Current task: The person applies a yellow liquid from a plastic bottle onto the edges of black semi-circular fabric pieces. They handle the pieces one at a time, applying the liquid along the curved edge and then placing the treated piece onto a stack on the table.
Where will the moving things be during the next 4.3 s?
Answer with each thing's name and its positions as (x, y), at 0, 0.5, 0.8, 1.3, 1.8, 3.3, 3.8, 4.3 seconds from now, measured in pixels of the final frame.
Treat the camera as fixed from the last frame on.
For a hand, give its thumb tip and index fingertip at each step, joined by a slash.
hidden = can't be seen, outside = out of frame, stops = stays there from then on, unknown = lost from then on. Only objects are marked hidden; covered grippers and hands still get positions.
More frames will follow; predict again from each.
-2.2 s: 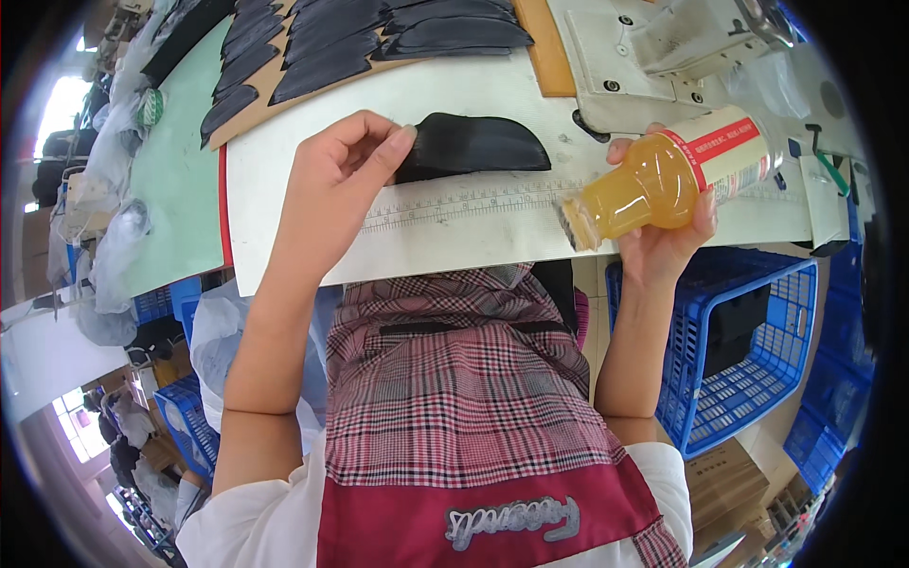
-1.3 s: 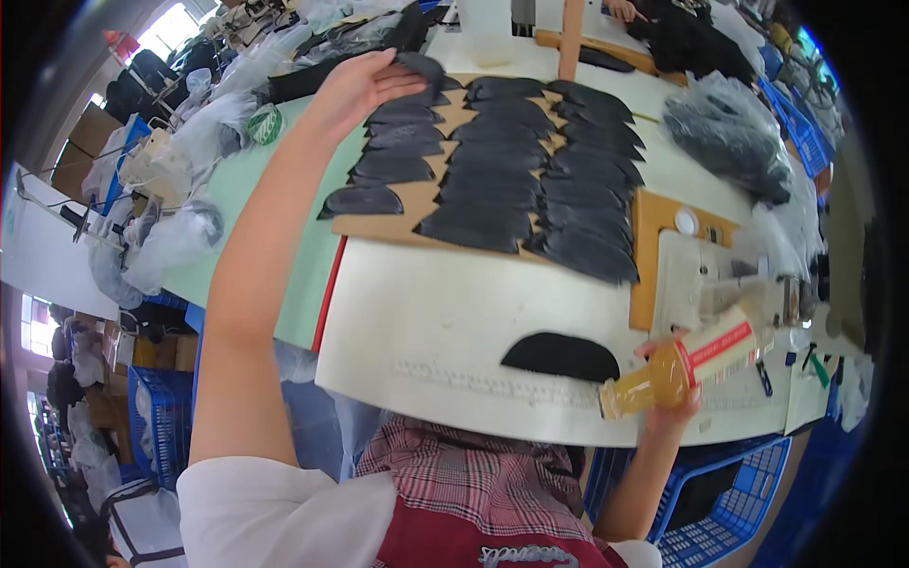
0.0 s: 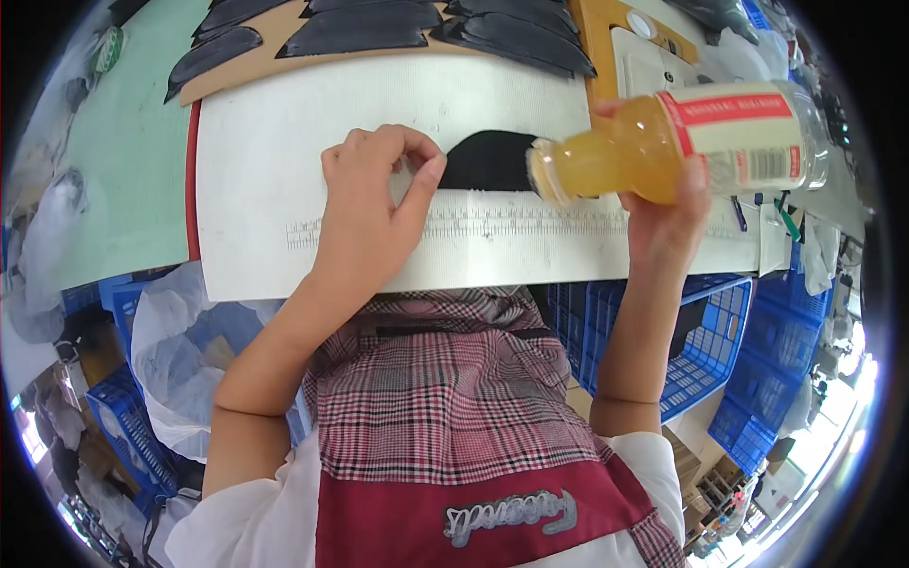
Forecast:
plastic bottle of yellow liquid: (679, 146) (588, 109) (673, 158) (667, 124) (696, 152) (685, 221) stops
black semi-circular fabric piece: (494, 160) (494, 160) (494, 160) (494, 160) (494, 160) (518, 165) stops
left hand: (439, 172)/(430, 164) (438, 176)/(432, 173) (439, 175)/(433, 174) (435, 173)/(428, 174) (438, 176)/(432, 178) (448, 132)/(453, 145) (463, 137)/(462, 162) (462, 173)/(461, 156)
right hand: (692, 157)/(641, 104) (461, 189)/(499, 125) (568, 196)/(607, 153) (552, 150)/(596, 104) (602, 176)/(644, 136) (712, 249)/(681, 176) stops

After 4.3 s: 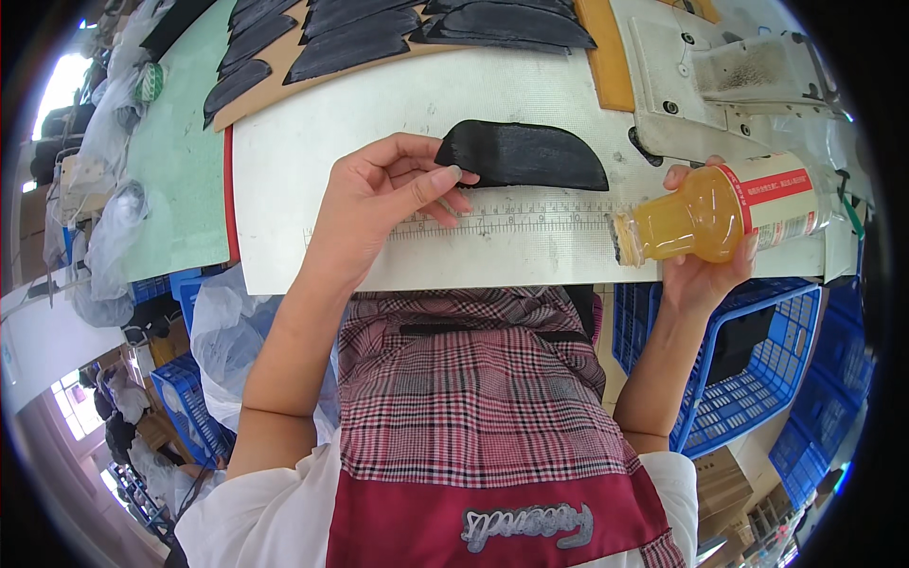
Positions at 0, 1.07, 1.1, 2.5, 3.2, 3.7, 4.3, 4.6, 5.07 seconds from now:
plastic bottle of yellow liquid: (724, 210) (724, 210) (723, 209) (719, 208) (713, 202) (696, 223) (673, 152) (678, 153) (686, 156)
black semi-circular fabric piece: (521, 155) (516, 155) (514, 155) (514, 153) (498, 135) (455, 71) outside outside outside
left hand: (450, 170)/(455, 154) (423, 174)/(432, 161) (423, 173)/(432, 161) (437, 161)/(421, 159) (414, 113)/(443, 121) (334, 60)/(422, 49) outside outside outside
right hand: (757, 243)/(713, 156) (759, 238)/(722, 152) (759, 238)/(722, 152) (766, 240)/(711, 154) (762, 228)/(703, 153) (735, 260)/(657, 162) (709, 187)/(654, 108) (715, 179)/(671, 112) (724, 172)/(679, 113)

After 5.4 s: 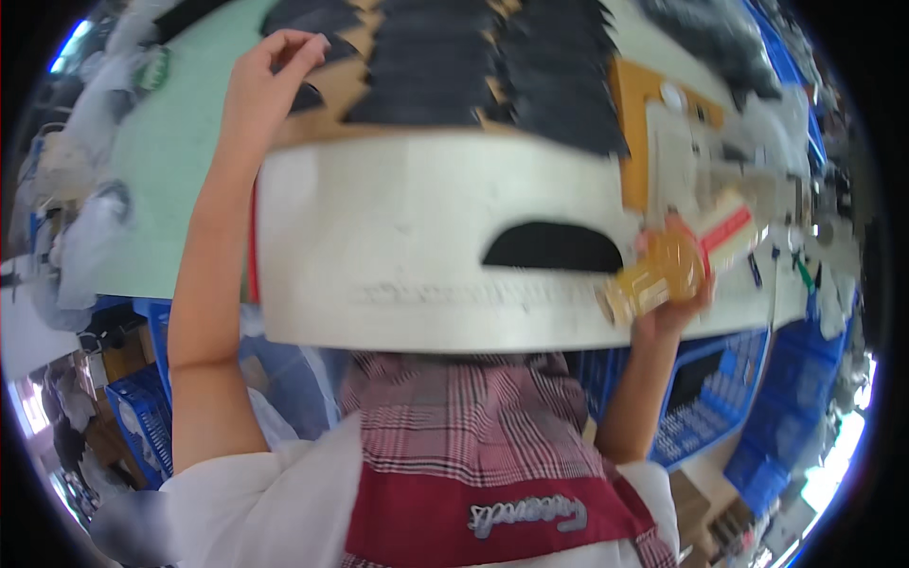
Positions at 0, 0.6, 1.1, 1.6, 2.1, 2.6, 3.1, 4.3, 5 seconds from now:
plastic bottle of yellow liquid: (685, 260) (676, 222) (640, 227) (753, 284) (707, 224) (703, 292) (691, 296) (679, 289) (683, 295)
left hand: (316, 49)/(314, 51) (488, 250)/(478, 239) (490, 249)/(484, 246) (485, 248)/(477, 244) (489, 250)/(485, 247) (502, 249)/(497, 213) (508, 255)/(507, 222) (473, 221)/(471, 194) (462, 220)/(463, 210)
right hand: (716, 273)/(667, 216) (592, 248)/(613, 209) (527, 277)/(569, 226) (702, 271)/(724, 250) (617, 244)/(654, 208) (738, 313)/(706, 253) (719, 320)/(688, 249) (703, 317)/(669, 242) (713, 325)/(677, 248)

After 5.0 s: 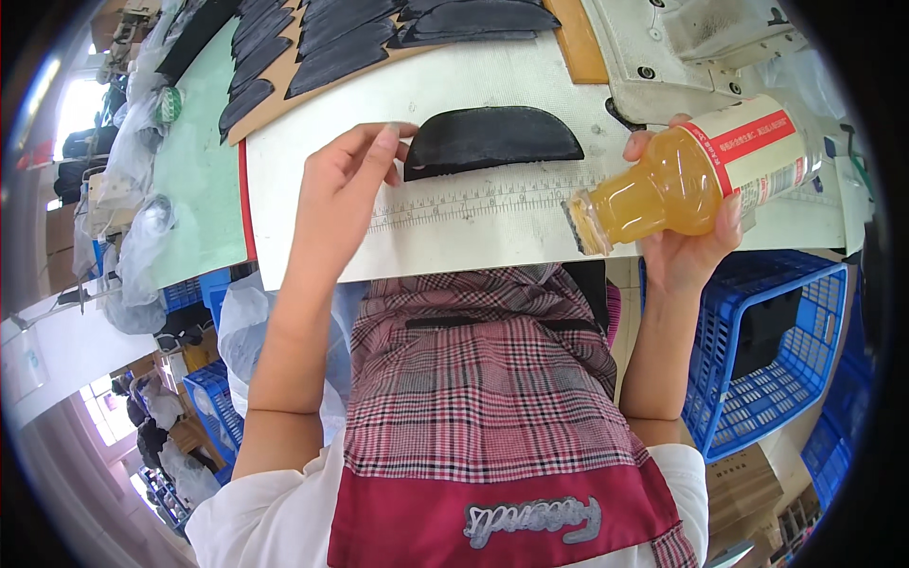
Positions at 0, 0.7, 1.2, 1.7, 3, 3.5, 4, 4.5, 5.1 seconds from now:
plastic bottle of yellow liquid: (696, 173) (683, 169) (690, 175) (686, 171) (680, 126) (687, 124) (694, 129) (651, 60) (427, 40)
black semi-circular fabric piece: (493, 141) (493, 141) (493, 141) (492, 138) (232, 37) (252, 3) (274, 24) hidden hidden
left hand: (397, 136)/(411, 132) (377, 132)/(385, 122) (431, 137)/(434, 115) (402, 143)/(406, 144) (182, 59)/(218, 41) (213, 16)/(230, 8) (234, 51)/(234, 56) (383, 156)/(381, 156) (413, 169)/(404, 171)
right hand: (748, 208)/(675, 118) (727, 195)/(645, 115) (734, 202)/(662, 117) (735, 201)/(661, 115) (730, 147)/(652, 83) (732, 131)/(681, 82) (742, 134)/(684, 88) (680, 52)/(617, 28) (366, 177)/(396, 103)

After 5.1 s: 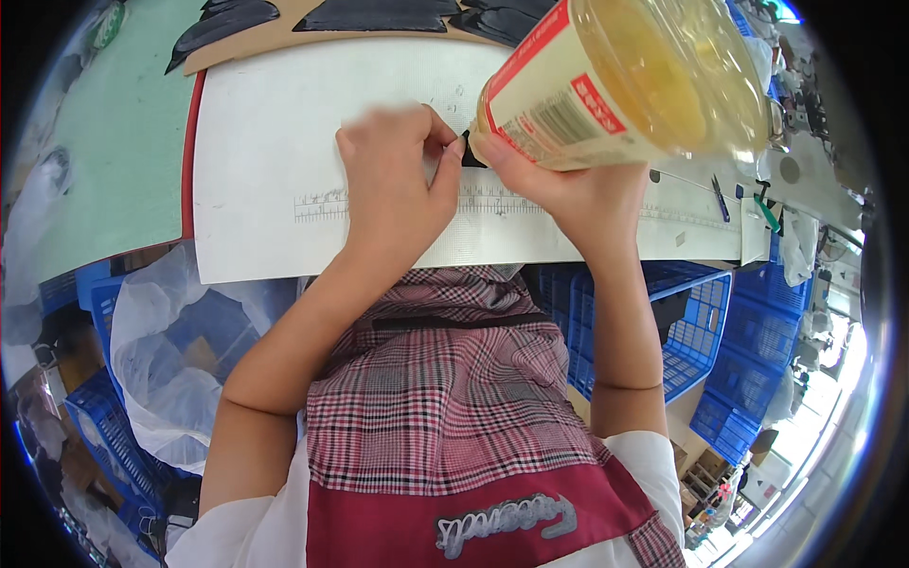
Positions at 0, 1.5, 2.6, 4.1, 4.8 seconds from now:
plastic bottle of yellow liquid: (611, 85) (719, 188) (669, 209) (671, 190) (670, 184)
black semi-circular fabric piece: (470, 151) (470, 151) (521, 144) outside hidden
left hand: (453, 149)/(446, 148) (447, 147)/(439, 147) (447, 126)/(439, 121) unknown
right hand: (489, 148)/(526, 97) (686, 184)/(698, 165) (708, 239)/(666, 167) (703, 202)/(664, 154) (706, 206)/(662, 154)

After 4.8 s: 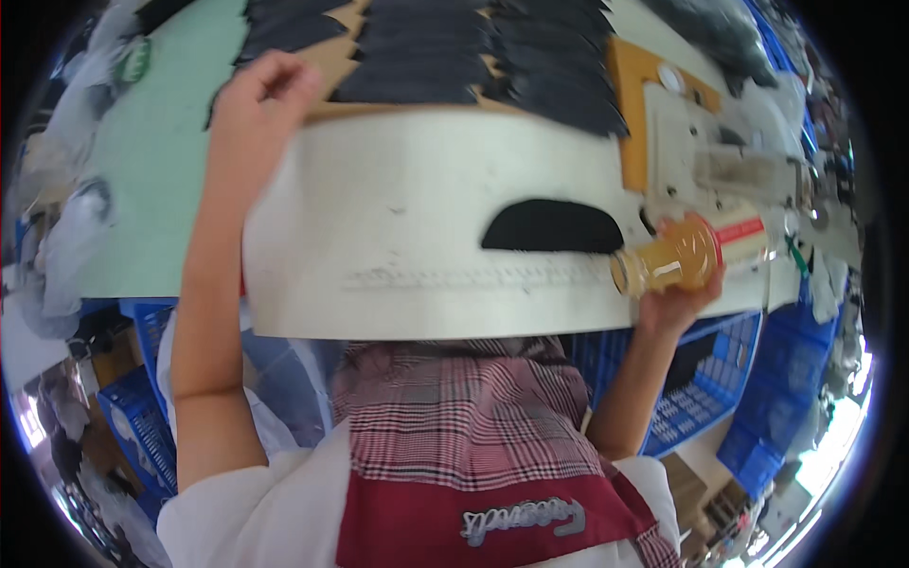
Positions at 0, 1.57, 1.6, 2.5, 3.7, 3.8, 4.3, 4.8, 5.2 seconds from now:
plastic bottle of yellow liquid: (696, 251) (740, 246) (723, 236) (743, 279) (697, 284) (697, 287) (689, 276) (699, 282) (704, 288)
black semi-circular fabric piece: (552, 227) (552, 227) (552, 227) (552, 227) (558, 223) (565, 229) (650, 122) outside (284, 19)
left hand: (321, 74)/(310, 80) (475, 233)/(471, 232) (476, 232)/(472, 232) (477, 235)/(476, 220) (497, 219)/(486, 214) (513, 224)/(499, 221) (610, 42)/(610, 60) outside (224, 17)/(231, 23)
right hand: (726, 274)/(692, 220) (699, 244)/(711, 222) (672, 239)/(689, 211) (735, 278)/(731, 239) (718, 313)/(689, 239) (718, 314)/(687, 243) (712, 301)/(676, 234) (721, 307)/(698, 244) (727, 306)/(704, 248)

